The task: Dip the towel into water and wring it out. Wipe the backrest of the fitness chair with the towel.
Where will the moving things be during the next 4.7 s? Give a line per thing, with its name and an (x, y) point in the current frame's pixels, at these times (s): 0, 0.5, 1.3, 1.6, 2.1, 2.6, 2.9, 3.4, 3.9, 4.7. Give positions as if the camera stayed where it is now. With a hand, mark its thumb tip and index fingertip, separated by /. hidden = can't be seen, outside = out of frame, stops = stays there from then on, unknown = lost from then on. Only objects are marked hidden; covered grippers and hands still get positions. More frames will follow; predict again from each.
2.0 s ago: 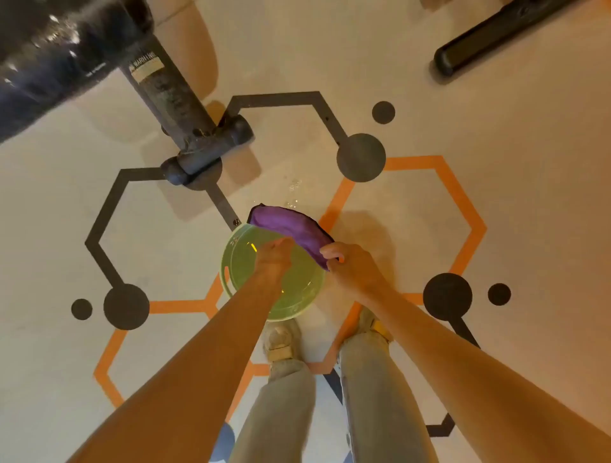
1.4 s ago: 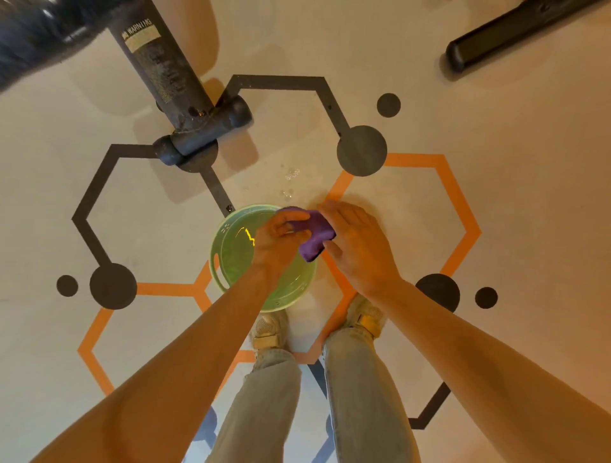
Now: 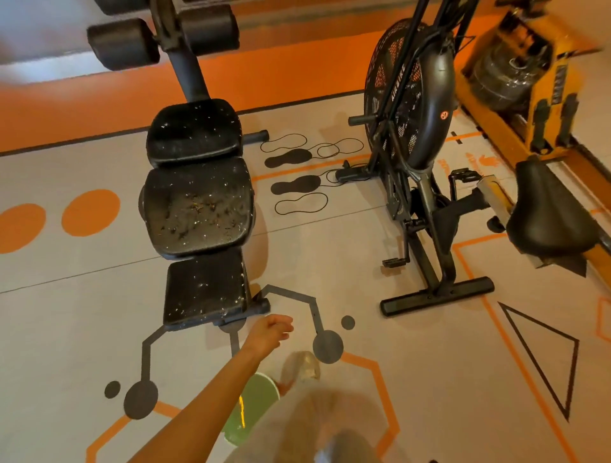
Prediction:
purple towel: hidden hidden (305, 130) (259, 107) (220, 103) (216, 107) (214, 108) (208, 100) (206, 99) (196, 103)

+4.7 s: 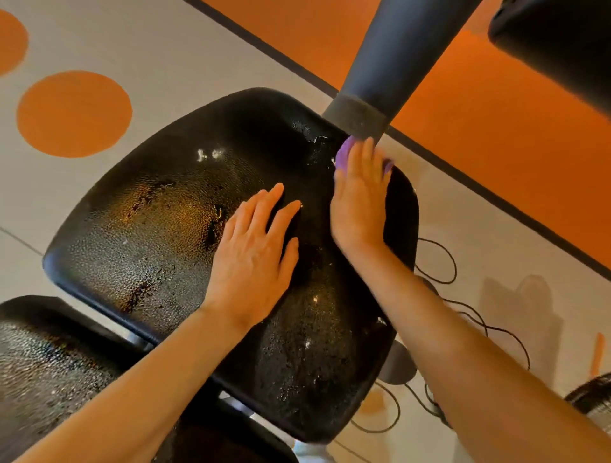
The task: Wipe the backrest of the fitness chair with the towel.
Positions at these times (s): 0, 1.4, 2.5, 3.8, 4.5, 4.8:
purple towel: (347, 154) (286, 147) (301, 128) (341, 128) (262, 84) (240, 90)
left hand: (295, 238)/(290, 203) (230, 236)/(210, 195) (219, 224)/(199, 187) (221, 224)/(200, 187) (220, 220)/(202, 184) (179, 229)/(147, 185)
right hand: (342, 174)/(360, 143) (290, 162)/(298, 132) (303, 139)/(318, 112) (348, 134)/(346, 127) (262, 83)/(266, 76) (245, 95)/(247, 71)

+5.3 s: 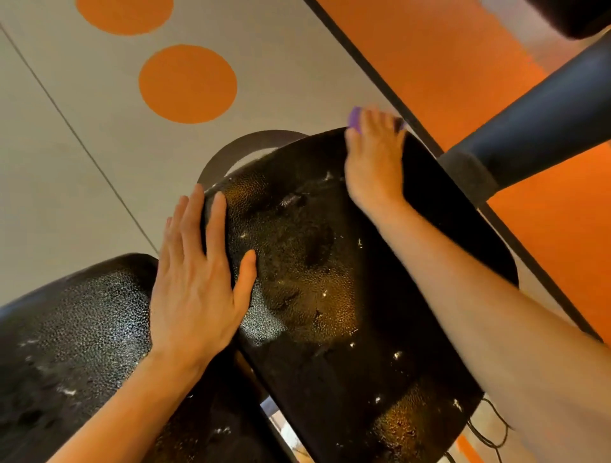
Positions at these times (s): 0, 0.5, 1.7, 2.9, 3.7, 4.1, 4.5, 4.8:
purple towel: (359, 119) (322, 125) (332, 226) (207, 212) (193, 249) (198, 259) (217, 266) (257, 319)
left hand: (249, 249)/(213, 197) (249, 248)/(211, 198) (215, 289)/(178, 223) (187, 297)/(159, 239) (183, 303)/(158, 244) (188, 355)/(171, 294) stops
right hand: (354, 130)/(362, 111) (318, 133)/(330, 103) (329, 242)/(330, 200) (224, 232)/(206, 187) (204, 283)/(191, 235) (217, 291)/(195, 246) (224, 298)/(217, 249) (265, 347)/(255, 296)

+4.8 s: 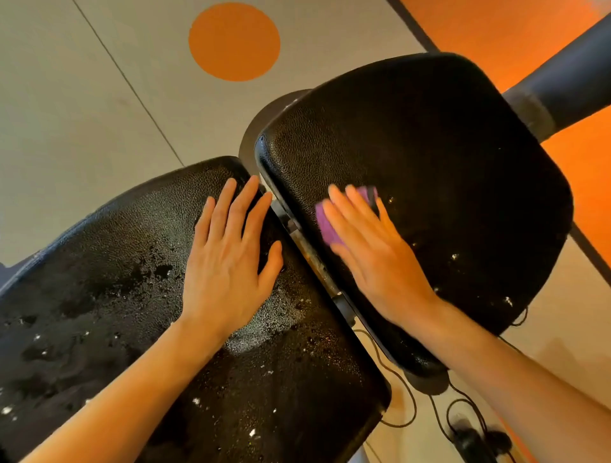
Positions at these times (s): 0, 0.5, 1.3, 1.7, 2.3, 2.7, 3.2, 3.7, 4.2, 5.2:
purple towel: (332, 217) (337, 172) (391, 228) (411, 251) (449, 158) (443, 207) (407, 275) (421, 321) (475, 285) (469, 368)
left hand: (279, 238)/(264, 191) (292, 242)/(281, 193) (350, 260)/(337, 210) (348, 261)/(335, 211) (389, 297)/(379, 244) (381, 293)/(378, 245) (374, 288)/(375, 248) (399, 312)/(415, 270) (427, 330)/(441, 289) (449, 355)/(495, 339)
right hand: (339, 240)/(331, 197) (341, 193)/(338, 151) (400, 247)/(391, 208) (420, 273)/(412, 235) (451, 175)/(457, 142) (446, 227)/(455, 194) (405, 309)/(416, 263) (418, 361)/(425, 310) (479, 311)/(485, 272) (455, 381)/(477, 353)

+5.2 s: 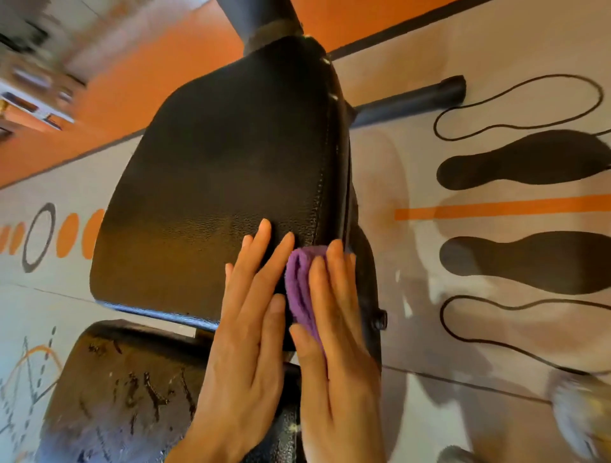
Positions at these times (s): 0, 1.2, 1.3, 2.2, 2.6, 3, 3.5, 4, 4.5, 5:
purple towel: (303, 284) (323, 196) (343, 121) (332, 163) (346, 84) (343, 66) (324, 63) (301, 18) (284, 34) (318, 28)
left hand: (283, 294)/(289, 230) (300, 157)/(306, 114) (297, 159)/(304, 114) (300, 154)/(314, 106) (298, 76)/(298, 44) (297, 77)/(297, 39) (295, 79)/(294, 40) (298, 77)/(285, 41) stops
right hand: (296, 316)/(296, 260) (317, 207)/(337, 163) (332, 140)/(348, 98) (343, 181)/(347, 135) (340, 97)/(340, 58) (339, 69)/(338, 34) (319, 70)/(320, 31) (306, 18)/(292, 10) (292, 26)/(285, 19) (316, 41)/(307, 1)

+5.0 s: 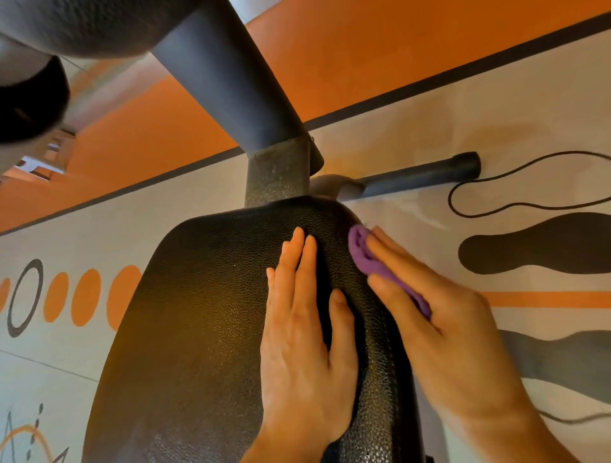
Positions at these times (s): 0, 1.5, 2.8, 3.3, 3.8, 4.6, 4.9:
purple towel: (372, 262) outside (184, 298) (143, 250) (139, 244) (153, 237) (127, 298)
left hand: (342, 292)/(315, 231) outside (110, 427)/(79, 399) (95, 378)/(85, 361) (116, 372)/(116, 348) (136, 367)/(117, 348) (122, 367)/(113, 350)
right hand: (369, 271)/(356, 229) outside (186, 310)/(172, 277) (146, 257)/(132, 239) (140, 245)/(134, 252) (144, 236)/(162, 243) (120, 297)/(133, 298)

